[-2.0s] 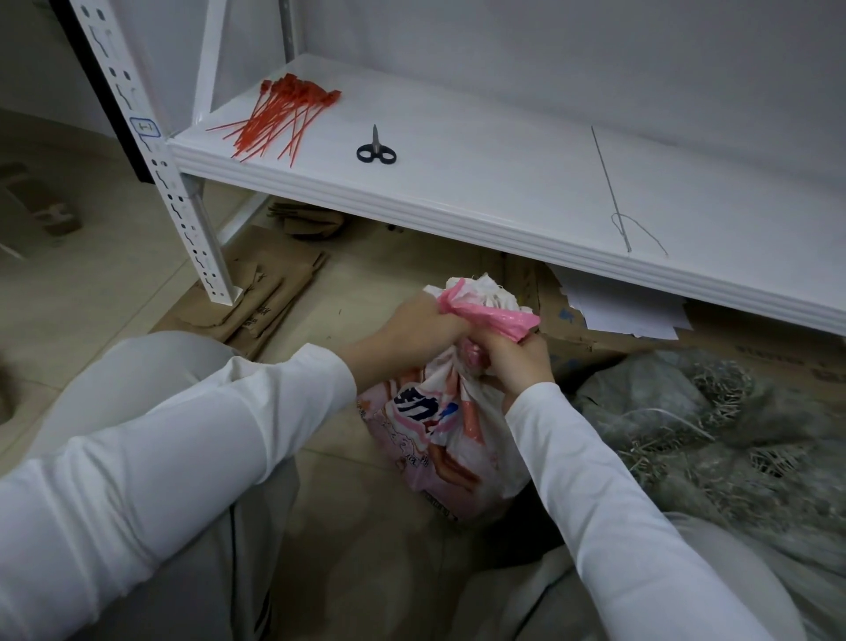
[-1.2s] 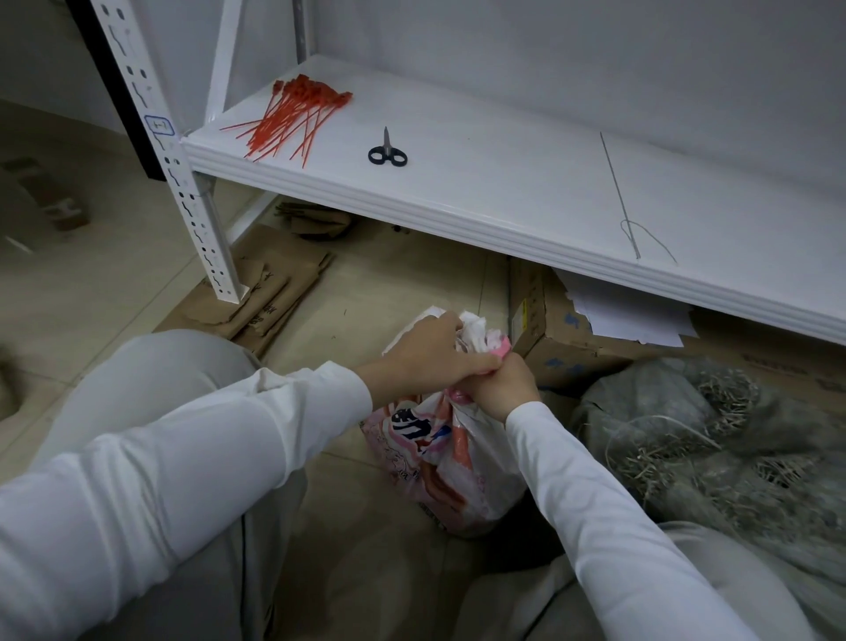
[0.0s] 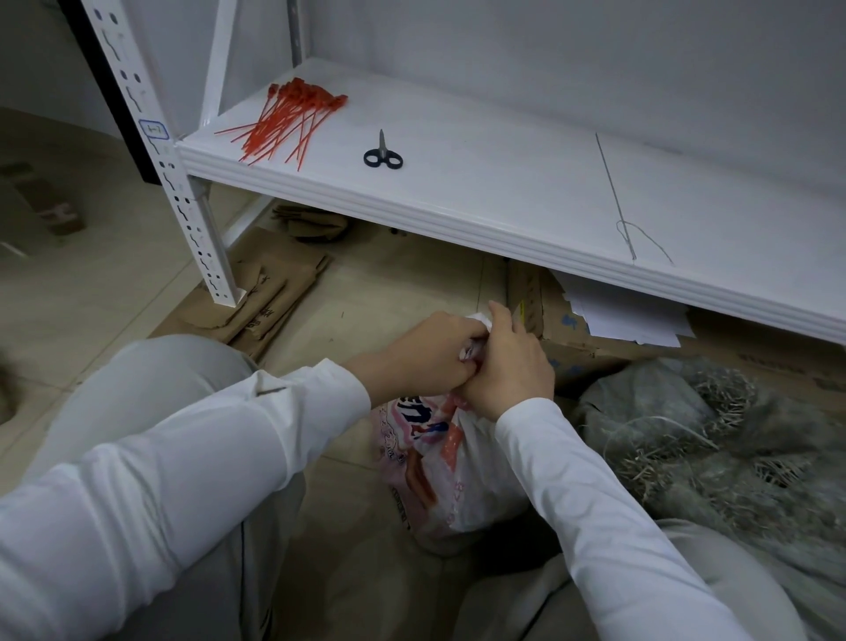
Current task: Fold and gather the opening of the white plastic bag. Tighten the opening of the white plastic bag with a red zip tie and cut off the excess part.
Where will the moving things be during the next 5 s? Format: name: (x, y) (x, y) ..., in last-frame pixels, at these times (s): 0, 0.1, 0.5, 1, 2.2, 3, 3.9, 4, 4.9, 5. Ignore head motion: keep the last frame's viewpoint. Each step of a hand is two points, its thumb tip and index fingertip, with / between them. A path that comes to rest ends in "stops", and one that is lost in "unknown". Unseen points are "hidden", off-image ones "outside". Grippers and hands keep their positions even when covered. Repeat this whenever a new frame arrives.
white and pink plastic bag: (449, 443) (450, 442) (451, 447) (433, 444) (391, 400) (387, 395) (419, 426) (424, 429) (448, 458) (447, 458)
red zip tie: hidden hidden hidden hidden hidden hidden (408, 118) (442, 153) (475, 331) (470, 332)
left hand: (471, 358)/(476, 359) (479, 354)/(476, 352) (468, 347)/(464, 349) (420, 277)/(423, 275) (296, 160)/(289, 155) (294, 143)/(295, 149) (382, 158)/(384, 178) (403, 189)/(401, 208) (429, 314)/(418, 317) (427, 319)/(415, 320)
right hand: (464, 366)/(491, 299) (467, 363)/(492, 301) (452, 360)/(469, 330) (412, 335)/(439, 325) (367, 314)/(391, 311) (362, 308)/(384, 308) (399, 325)/(416, 315) (406, 322)/(436, 288) (445, 362)/(472, 322) (440, 362)/(468, 322)

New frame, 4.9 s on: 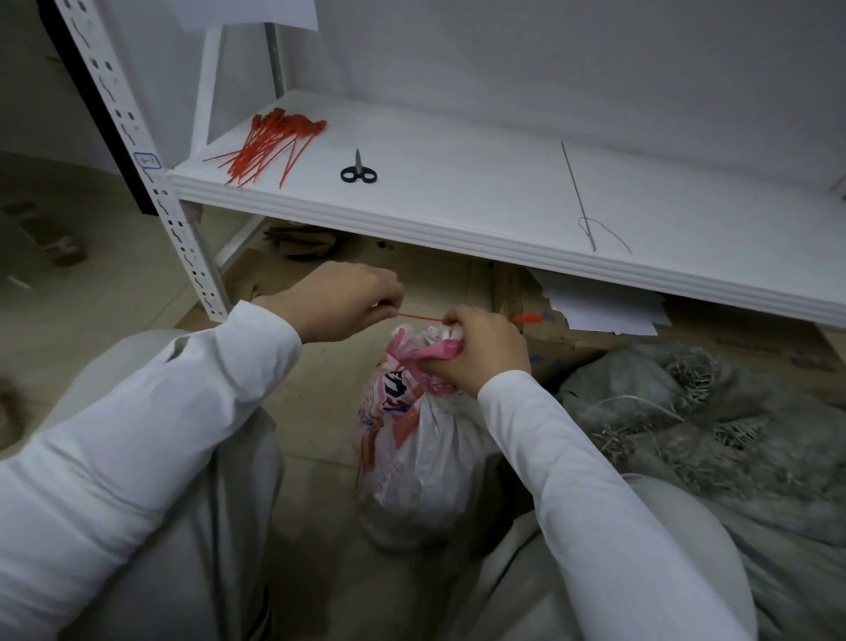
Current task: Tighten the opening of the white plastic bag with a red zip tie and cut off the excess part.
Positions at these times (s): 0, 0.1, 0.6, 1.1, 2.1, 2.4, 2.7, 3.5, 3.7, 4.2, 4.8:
white and pink plastic bag: (423, 439) (423, 439) (416, 436) (421, 433) (428, 437) (426, 438) (430, 437) (428, 434) (429, 437) (430, 433) (430, 416)
red zip tie: (440, 320) (437, 321) (469, 313) (406, 341) hidden hidden hidden hidden hidden hidden hidden
left hand: (398, 307)/(388, 310) (397, 312)/(386, 314) (391, 302)/(394, 307) (379, 334)/(390, 341) (468, 383)/(457, 363) (470, 379)/(463, 376) (463, 382)/(451, 391) (462, 392)/(450, 395) (472, 404)/(458, 382) (459, 396)/(451, 392) (450, 359)/(445, 361)
right hand: (415, 350)/(441, 314) (411, 350)/(437, 315) (402, 360)/(434, 290) (422, 358)/(439, 304) (435, 340)/(463, 312) (434, 337)/(457, 337) (447, 329)/(463, 343) (446, 336)/(458, 335) (454, 333)/(463, 337) (449, 395)/(429, 298) (465, 322)/(456, 324)

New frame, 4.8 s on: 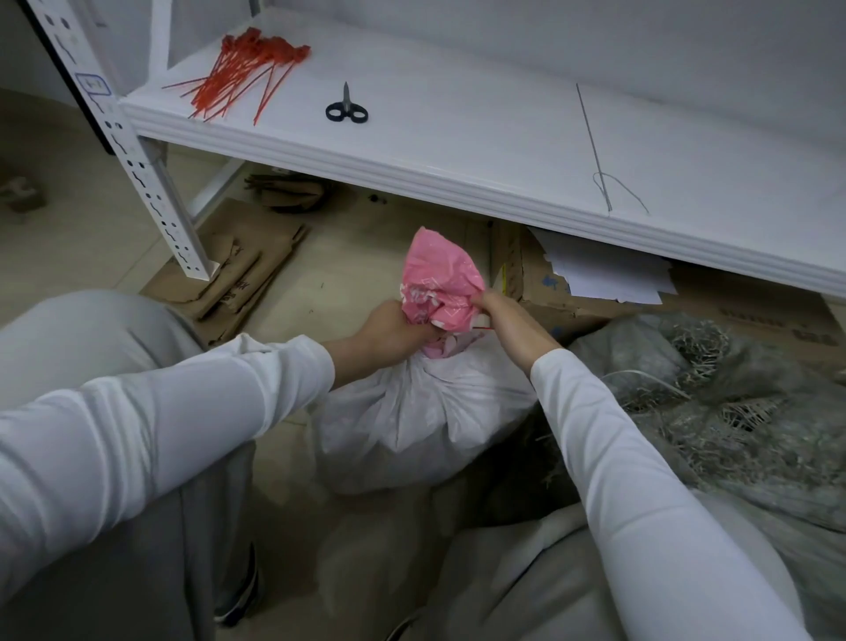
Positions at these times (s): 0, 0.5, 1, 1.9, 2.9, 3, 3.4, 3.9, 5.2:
white and pink plastic bag: (423, 390) (413, 383) (404, 387) (402, 385) (397, 394) (398, 395) (397, 385) (396, 386) (407, 409)
red zip tie: hidden (448, 314) (439, 333) (424, 330) (419, 341) (418, 339) (422, 332) (417, 333) hidden
left hand: (446, 328)/(440, 330) (440, 294)/(430, 301) (425, 298)/(418, 308) (393, 315)/(397, 328) (391, 347)/(380, 357) (394, 345)/(385, 350) (383, 322)/(371, 342) (363, 347)/(362, 364) (411, 377)/(399, 382)
right hand: (464, 288)/(454, 289) (470, 320)/(459, 326) (460, 352)/(445, 341) (431, 336)/(415, 336) (419, 340)/(406, 342) (420, 337)/(408, 339) (424, 330)/(412, 331) (421, 331)/(409, 327) (403, 339)/(412, 364)

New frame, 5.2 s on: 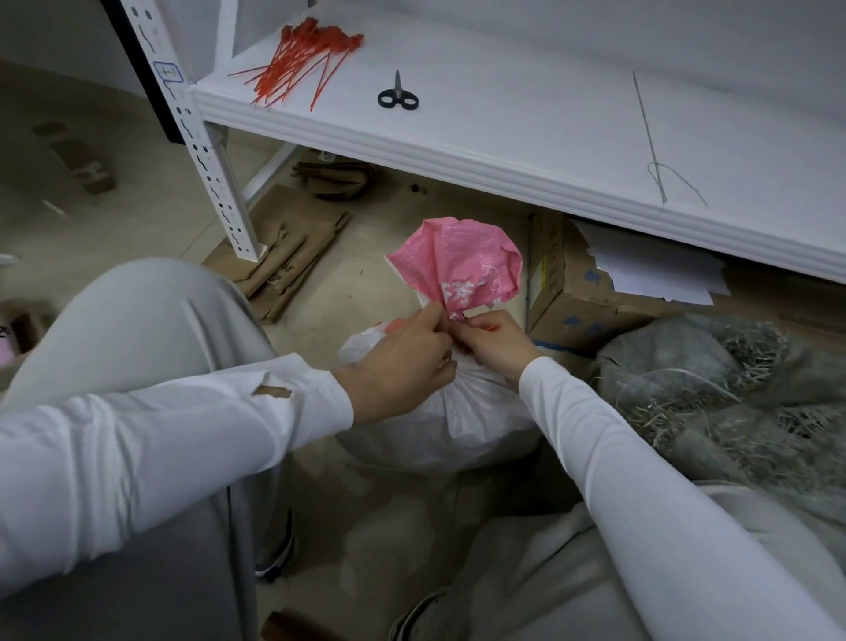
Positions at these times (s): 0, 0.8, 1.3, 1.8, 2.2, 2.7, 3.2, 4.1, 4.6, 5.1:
red zip tie: hidden (480, 325) (486, 332) (495, 335) (487, 333) (483, 332) (481, 339) (477, 335) stops
left hand: (453, 358)/(440, 363) (445, 335)/(458, 321) (448, 329)/(454, 327) (434, 358)/(468, 349) (442, 350)/(461, 342) (462, 335)/(465, 328) (471, 337)/(460, 338) (474, 336)/(462, 344) stops
right hand: (445, 321)/(454, 346) (463, 338)/(451, 343) (468, 345)/(458, 351) (461, 362)/(460, 338) (456, 353)/(454, 341) (498, 340)/(492, 334) (489, 346)/(490, 344) (493, 338)/(483, 328) (493, 335)/(481, 328) (485, 335)/(477, 326)

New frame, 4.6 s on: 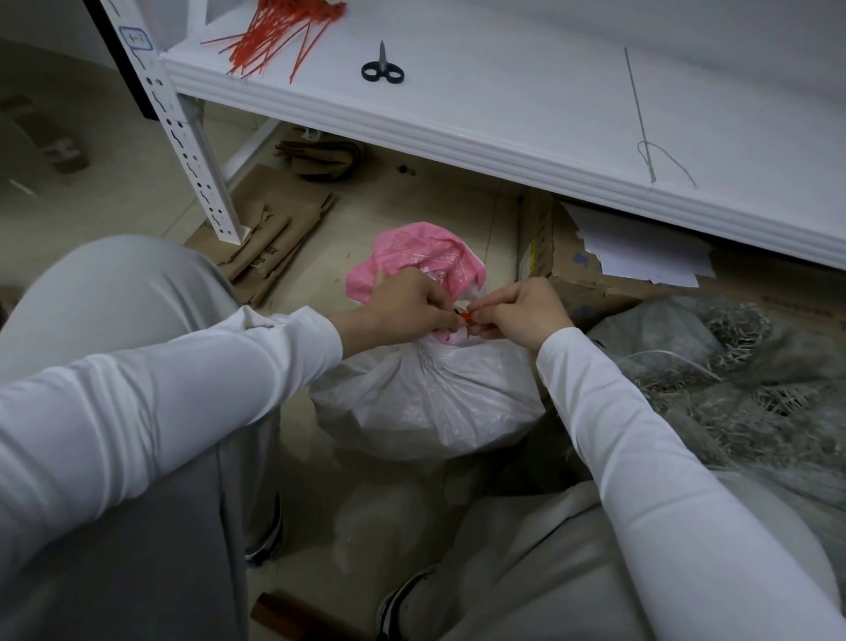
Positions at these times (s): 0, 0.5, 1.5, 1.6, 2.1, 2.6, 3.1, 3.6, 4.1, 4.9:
right hand: (480, 316)/(467, 310) (472, 316)/(464, 308) (467, 327)/(460, 317) (468, 327)/(460, 316) (467, 325)/(459, 311) (474, 289)/(468, 299) (465, 293)/(462, 304) (478, 315)/(469, 302) (468, 337)/(462, 317) (461, 317)/(470, 315)

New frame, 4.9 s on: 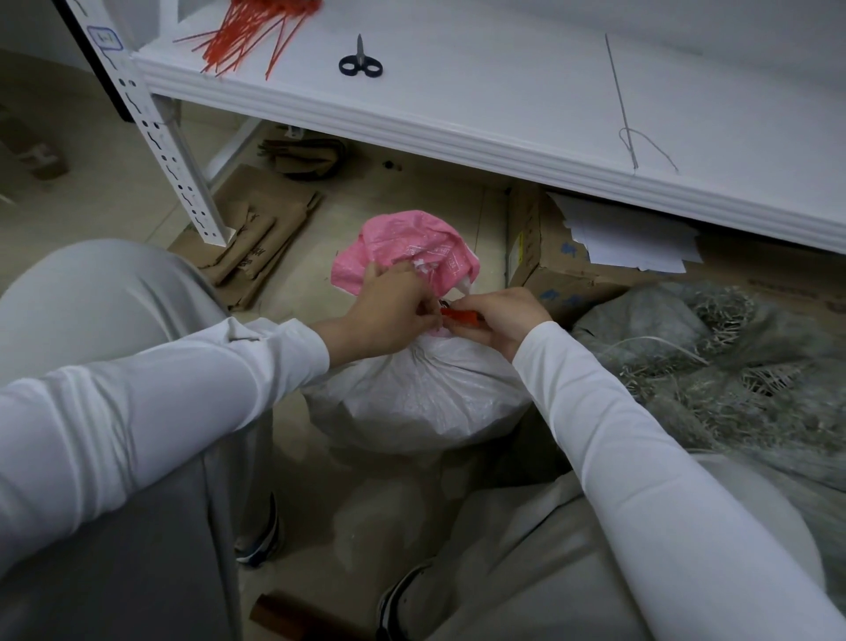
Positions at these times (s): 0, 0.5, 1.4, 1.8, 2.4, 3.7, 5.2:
red zip tie: (451, 315) (453, 326) (451, 310) (449, 313) (451, 303) (451, 323) (443, 336)
left hand: (439, 313)/(432, 324) (436, 317)/(428, 317) (441, 309)/(440, 307) (435, 313)/(432, 314) (441, 306)/(440, 308) (457, 305)/(442, 311) (457, 326)/(439, 325)

